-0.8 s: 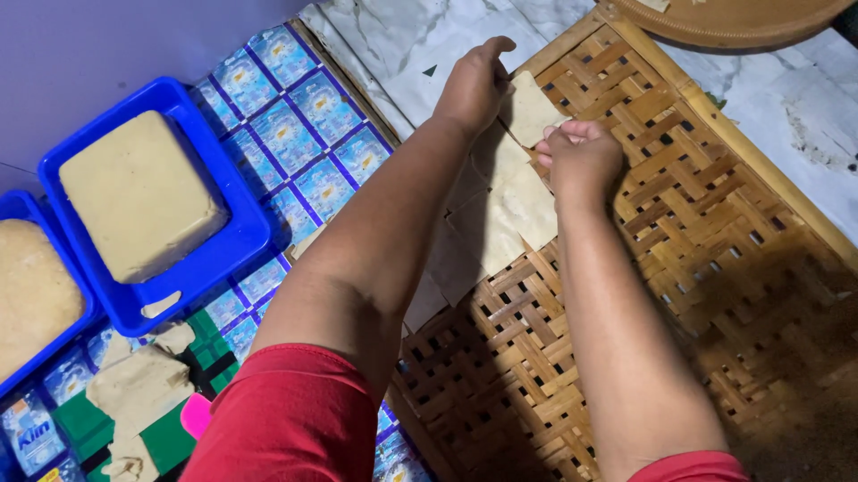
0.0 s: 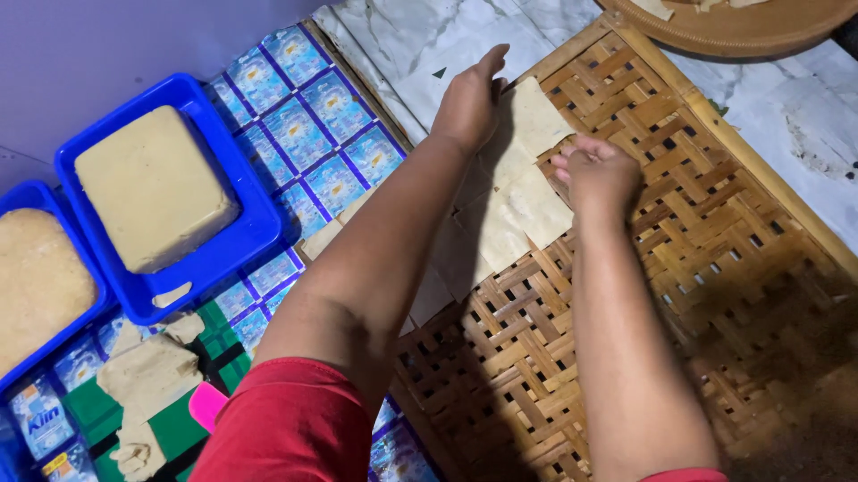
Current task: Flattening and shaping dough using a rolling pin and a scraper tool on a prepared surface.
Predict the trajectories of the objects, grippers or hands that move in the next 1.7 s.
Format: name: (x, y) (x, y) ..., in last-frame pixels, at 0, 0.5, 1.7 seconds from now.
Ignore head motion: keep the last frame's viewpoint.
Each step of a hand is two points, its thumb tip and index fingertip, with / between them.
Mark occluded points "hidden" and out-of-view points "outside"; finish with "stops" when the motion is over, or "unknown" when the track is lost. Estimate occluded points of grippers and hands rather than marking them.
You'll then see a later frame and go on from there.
pink plastic scraper: (208, 406) (208, 406) outside
left hand: (500, 87)/(504, 47) (385, 434)/(404, 406) outside
right hand: (577, 154)/(578, 144) (468, 322)/(457, 307) outside/(174, 463)

